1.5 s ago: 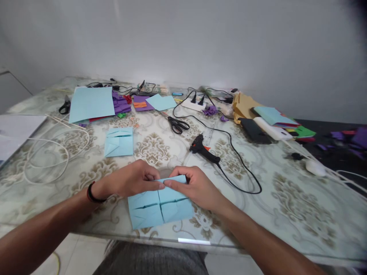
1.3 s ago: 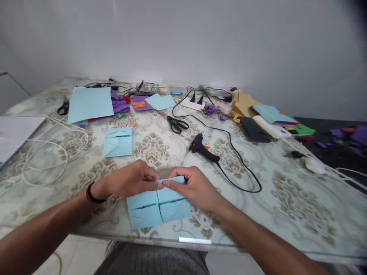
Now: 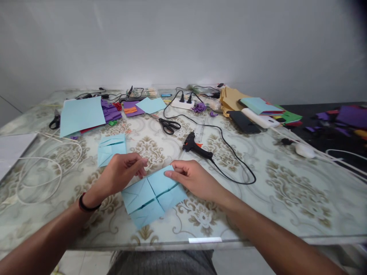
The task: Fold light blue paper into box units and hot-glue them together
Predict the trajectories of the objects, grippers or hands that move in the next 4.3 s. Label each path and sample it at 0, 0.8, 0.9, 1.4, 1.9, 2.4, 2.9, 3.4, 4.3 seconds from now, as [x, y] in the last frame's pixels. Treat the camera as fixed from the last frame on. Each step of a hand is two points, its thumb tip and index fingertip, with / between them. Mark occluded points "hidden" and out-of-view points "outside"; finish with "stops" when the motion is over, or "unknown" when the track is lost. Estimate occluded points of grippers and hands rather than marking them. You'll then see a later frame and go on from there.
large folded light blue paper unit: [155, 197] [154, 198] [154, 199] [154, 199] [154, 198] [153, 197] [153, 198] [155, 187] [148, 193]
left hand: [148, 161]/[145, 176] [147, 158]/[151, 159] [146, 158]/[151, 160] [148, 161]/[148, 163] [145, 160]/[144, 161] [141, 153]/[146, 159] [141, 157]/[148, 156] [155, 179]/[153, 178] [156, 177]/[154, 181]
right hand: [164, 172]/[172, 181] [163, 174]/[171, 183] [163, 173]/[172, 182] [163, 174]/[172, 183] [163, 174]/[173, 183] [161, 173]/[172, 180] [161, 173]/[175, 180] [164, 168]/[176, 174] [158, 181]/[164, 182]

